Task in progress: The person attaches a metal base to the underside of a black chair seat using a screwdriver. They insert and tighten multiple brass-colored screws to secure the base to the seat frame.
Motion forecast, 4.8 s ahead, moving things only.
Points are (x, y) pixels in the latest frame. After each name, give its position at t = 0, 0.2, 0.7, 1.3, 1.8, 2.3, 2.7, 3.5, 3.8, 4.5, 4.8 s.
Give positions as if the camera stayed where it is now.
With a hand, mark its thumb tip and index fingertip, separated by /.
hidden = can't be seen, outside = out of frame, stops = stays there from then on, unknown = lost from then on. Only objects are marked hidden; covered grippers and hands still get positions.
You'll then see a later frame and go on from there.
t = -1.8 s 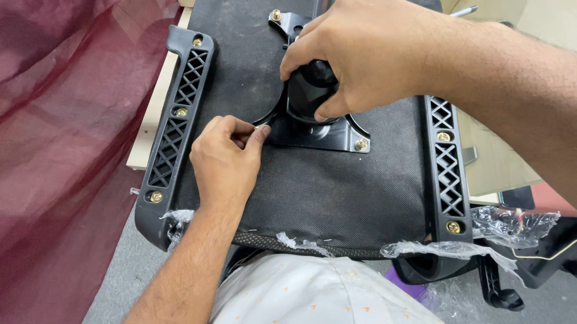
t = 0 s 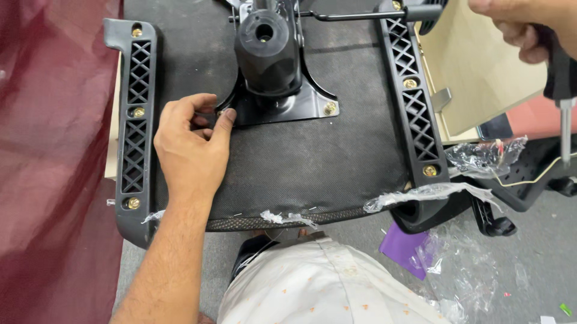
black-handled screwdriver: (563, 79) (566, 141) (450, 137) (410, 45) (413, 7) (397, 1) (385, 14) (397, 18) (403, 15) (391, 17) (403, 17)
left hand: (230, 111)/(214, 97) (257, 113)/(239, 92) (411, 171)/(418, 167) (393, 84)/(385, 99) (385, 56)/(380, 72) (372, 56)/(368, 74) (361, 70)/(357, 85) (378, 76)/(370, 84) (388, 74)/(378, 79) (364, 79)/(359, 87) (377, 76)/(374, 81)
right hand: outside (559, 38)/(546, 72) outside/(544, 86) (406, 97)/(410, 88) (394, 52)/(402, 47) (395, 45)/(395, 41) (391, 32)/(392, 28) (360, 34)/(360, 30) (356, 36)/(356, 32) (402, 10)/(401, 3) outside

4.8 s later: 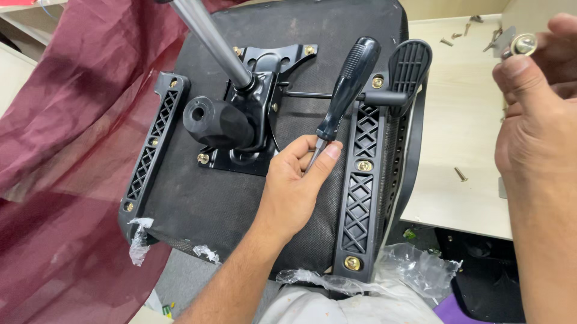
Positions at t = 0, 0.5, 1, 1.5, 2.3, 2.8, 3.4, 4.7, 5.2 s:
black-handled screwdriver: (338, 110) (322, 136) (286, 148) (249, 136) (286, 150) (288, 152) (295, 153) (263, 128) (267, 130)
brass screw with washer: (524, 44) (378, 141) (335, 152) (319, 130) (343, 157) (347, 160) (350, 154) (331, 124) (333, 130)
left hand: (334, 151)/(339, 155) (325, 165)/(325, 140) (315, 155)/(328, 153) (297, 140)/(316, 131) (335, 163)/(345, 156) (337, 163)/(348, 159) (338, 158)/(351, 154) (320, 132)/(333, 117) (320, 133)/(334, 125)
right hand: (510, 80)/(543, 51) (376, 159)/(383, 132) (333, 168)/(343, 149) (329, 147)/(332, 123) (350, 156)/(352, 150) (360, 160)/(354, 153) (356, 174)/(360, 170) (335, 150)/(357, 113) (337, 148)/(349, 101)

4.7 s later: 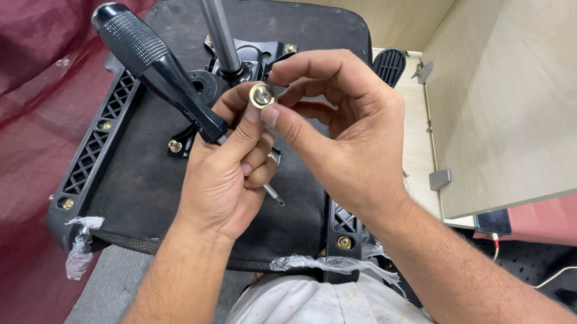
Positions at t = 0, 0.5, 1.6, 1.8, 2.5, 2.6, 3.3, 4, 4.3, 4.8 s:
black-handled screwdriver: (193, 108) (197, 113) (225, 138) (231, 142) (214, 143) (209, 145) (163, 161) (183, 169) (184, 165) (194, 160)
brass screw with washer: (261, 95) (264, 101) (287, 138) (294, 152) (305, 156) (304, 155) (257, 165) (226, 172) (224, 169) (227, 165)
left hand: (251, 104)/(261, 93) (251, 109)/(263, 104) (271, 142)/(280, 135) (273, 151)/(281, 148) (201, 142)/(247, 149) (195, 148)/(240, 148) (183, 175)/(191, 168) (210, 177)/(224, 170) (209, 176)/(224, 168) (218, 171)/(225, 165)
right hand: (269, 115)/(283, 77) (271, 112)/(274, 63) (280, 153)/(278, 135) (287, 162)/(288, 146) (296, 165)/(305, 157) (295, 163)/(303, 156) (250, 173)/(261, 166) (225, 183)/(239, 173) (231, 177)/(235, 170) (232, 172)/(237, 167)

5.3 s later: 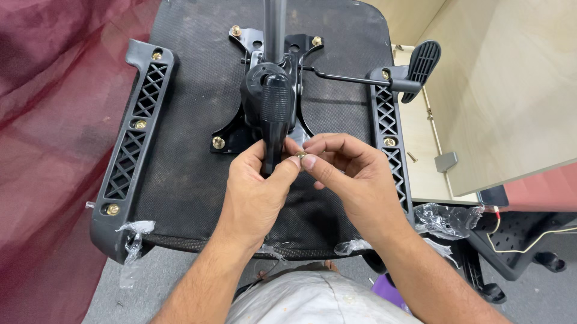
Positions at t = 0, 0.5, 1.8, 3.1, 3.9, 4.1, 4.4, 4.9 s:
black-handled screwdriver: (273, 148) (256, 152) (230, 173) (244, 176) stops
brass screw with washer: (302, 156) (293, 147) (267, 169) (275, 171) stops
left hand: (299, 159)/(301, 159) (287, 155)/(289, 153) (262, 173)/(263, 167) (273, 174)/(273, 170) stops
right hand: (308, 162)/(306, 152) (301, 155)/(295, 150) (321, 170)/(317, 159) (308, 152)/(329, 151) (310, 149)/(331, 158) (311, 151)/(329, 149) (317, 156)/(342, 148) (310, 149)/(329, 148)

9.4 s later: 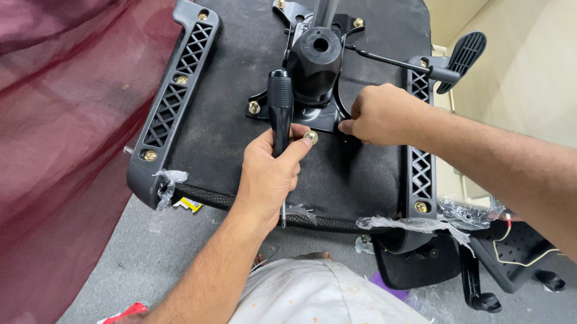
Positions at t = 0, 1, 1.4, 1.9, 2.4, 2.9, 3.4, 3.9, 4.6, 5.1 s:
black-handled screwdriver: (281, 139) (283, 138) (281, 138) (279, 138) (276, 136) (278, 136) (279, 137) (278, 135) (282, 137) (296, 154)
brass screw with washer: (311, 137) (311, 137) (310, 136) (310, 136) (307, 133) (308, 132) (309, 133) (308, 132) (312, 134) (324, 156)
left hand: (311, 139)/(308, 138) (311, 139)/(310, 138) (310, 138)/(308, 137) (309, 138)/(308, 135) (307, 135)/(304, 133) (308, 134)/(305, 133) (308, 135)/(306, 133) (308, 133)/(305, 133) (312, 135)/(310, 134) (328, 157)/(316, 168)
right hand: (345, 129)/(363, 132) (352, 135)/(356, 128) (347, 135)/(354, 128) (352, 137)/(343, 129) (349, 136)/(344, 129) (344, 136)/(355, 130) (352, 138)/(343, 131) (348, 136)/(348, 127) (350, 139)/(345, 124) (293, 123)/(304, 94)

